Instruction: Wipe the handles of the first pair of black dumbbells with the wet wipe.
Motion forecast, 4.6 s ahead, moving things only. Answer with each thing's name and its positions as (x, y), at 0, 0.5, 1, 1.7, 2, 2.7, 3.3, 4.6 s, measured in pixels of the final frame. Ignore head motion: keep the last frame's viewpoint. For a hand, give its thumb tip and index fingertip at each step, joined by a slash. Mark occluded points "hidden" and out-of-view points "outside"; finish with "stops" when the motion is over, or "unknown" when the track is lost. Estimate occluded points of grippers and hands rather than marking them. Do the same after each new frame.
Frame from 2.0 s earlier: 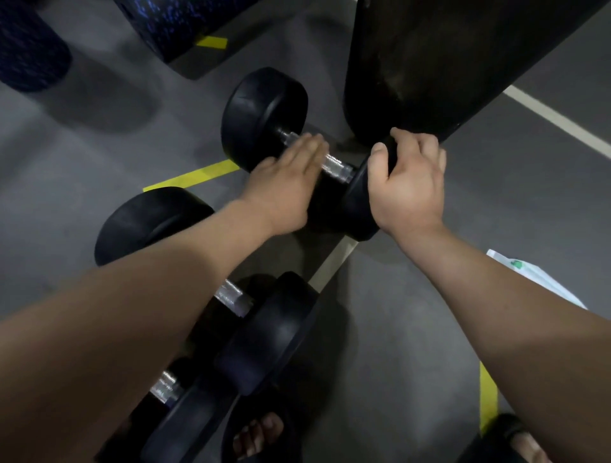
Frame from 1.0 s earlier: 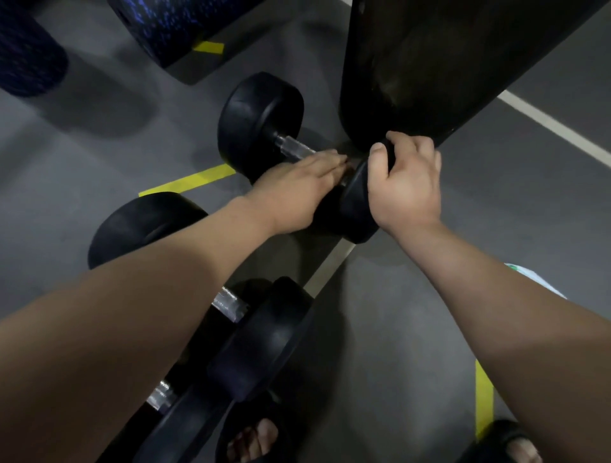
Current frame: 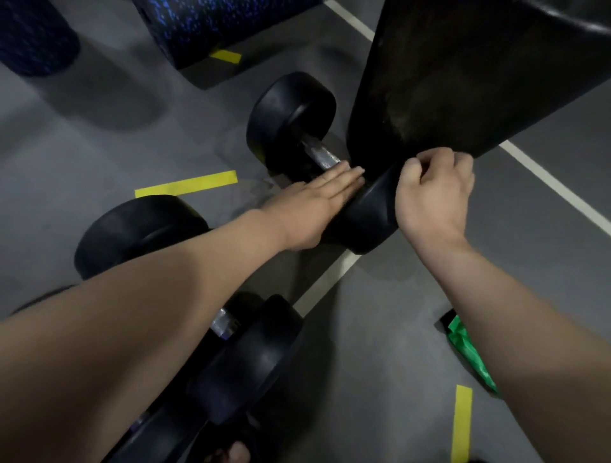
left hand: (312, 213)/(360, 172) (318, 207)/(353, 160) (311, 189)/(336, 149) (324, 191)/(354, 152) (318, 175)/(345, 151) (358, 178)/(358, 170) (333, 172)/(343, 166) (330, 166)/(340, 162)
right hand: (416, 162)/(416, 162) (387, 175)/(410, 164) (390, 173)/(409, 166) (392, 176)/(409, 168) (394, 175)/(409, 170) stops

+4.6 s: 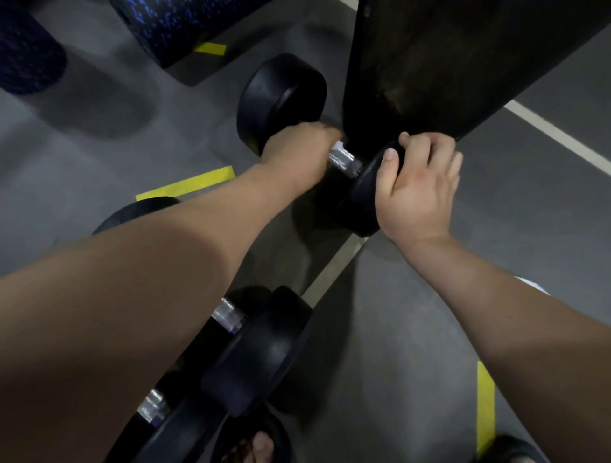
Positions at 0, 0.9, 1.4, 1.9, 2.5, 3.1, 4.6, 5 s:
white wet wipe: (337, 149) (318, 141) (318, 141) (319, 138) (328, 144) (343, 156) (313, 148) (311, 134)
left hand: (325, 149)/(335, 144) (319, 140)/(315, 143) (321, 155)/(316, 146) (313, 144)/(313, 139) (335, 145)/(329, 152) (353, 155)/(341, 167) (313, 156)/(313, 147) (314, 137)/(314, 138)

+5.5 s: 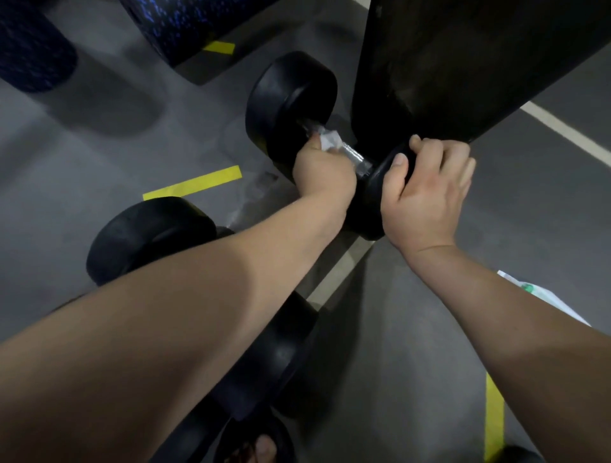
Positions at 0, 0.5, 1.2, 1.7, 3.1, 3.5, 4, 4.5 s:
white wet wipe: (329, 140) (328, 143) (323, 137) (320, 121) (323, 106) (320, 128) (309, 123) (334, 133)
left hand: (334, 149)/(333, 138) (335, 148)/(325, 139) (300, 149)/(303, 114) (287, 110)/(251, 69) (277, 120)/(241, 78) stops
right hand: (404, 159)/(416, 151) (400, 161)/(414, 150) (319, 128)/(331, 132) (323, 109)/(333, 121) (324, 95)/(331, 101) (326, 121)/(331, 115) (305, 115)/(312, 119) (341, 138)/(329, 147)

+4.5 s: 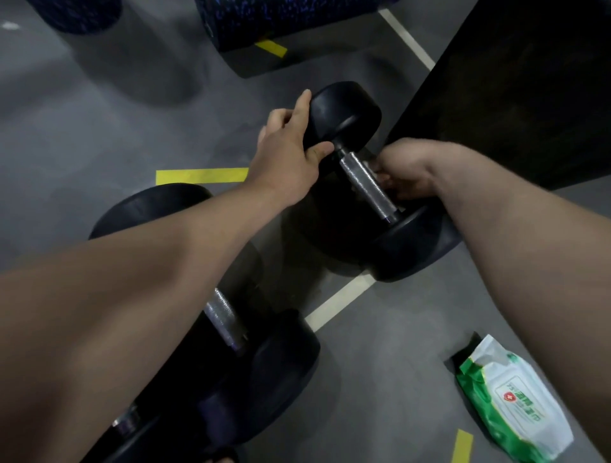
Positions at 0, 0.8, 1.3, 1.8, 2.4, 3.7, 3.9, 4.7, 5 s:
white wet wipe: (372, 167) (366, 171) (359, 159) (357, 160) (389, 193) (361, 190) (356, 161) (386, 197) (349, 154)
right hand: (376, 173)/(365, 179) (359, 177)/(371, 170) (362, 159)/(358, 155) (359, 154)/(351, 152) (390, 192)/(388, 187) (377, 183)/(369, 196) (370, 159)/(356, 165) (394, 187)/(387, 188) (351, 151)/(355, 155)

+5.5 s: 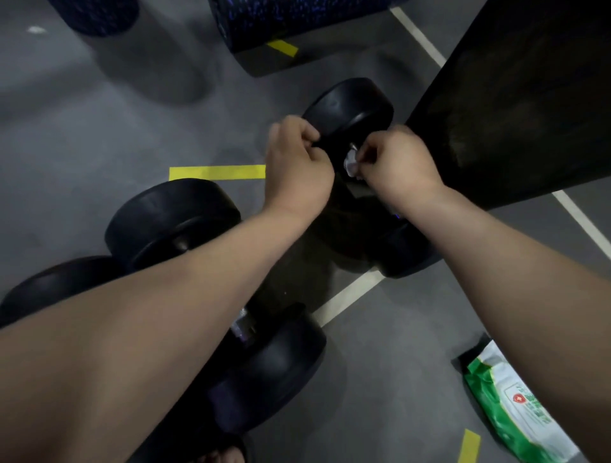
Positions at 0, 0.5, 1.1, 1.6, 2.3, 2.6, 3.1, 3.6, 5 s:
white wet wipe: (351, 161) (366, 164) (361, 172) (362, 174) (356, 173) (391, 208) (383, 216) (402, 197) (378, 146)
left hand: (309, 155)/(318, 140) (363, 166)/(362, 158) (362, 177)/(364, 183) (364, 172)/(368, 176) (359, 189)/(371, 184) (390, 215)/(384, 210) (386, 223)/(389, 218) (383, 212)/(395, 211) (336, 205)/(370, 147)
right hand: (357, 158)/(363, 155) (400, 173)/(376, 170) (418, 175)/(410, 191) (462, 172)/(442, 180) (450, 185)/(435, 191) stops

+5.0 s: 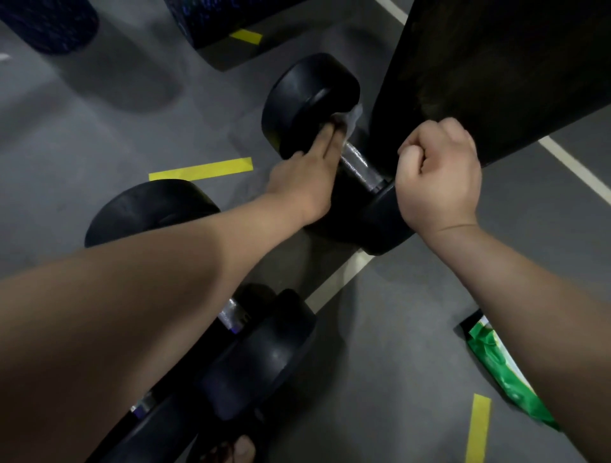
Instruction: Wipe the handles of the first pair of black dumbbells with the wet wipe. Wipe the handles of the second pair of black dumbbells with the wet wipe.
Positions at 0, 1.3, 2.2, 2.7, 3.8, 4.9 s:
white wet wipe: (347, 120) (386, 165) (325, 141) (362, 176) (212, 261) (190, 250)
left hand: (315, 187)/(339, 122) (350, 188)/(381, 163) (325, 134)/(331, 151) (375, 181)/(364, 187) (218, 279)/(195, 246) (110, 243)/(131, 232)
right hand: (422, 146)/(409, 156) (420, 146)/(408, 155) (418, 147)/(407, 158) (419, 147)/(409, 158) (224, 253)/(236, 268) (181, 245)/(197, 262)

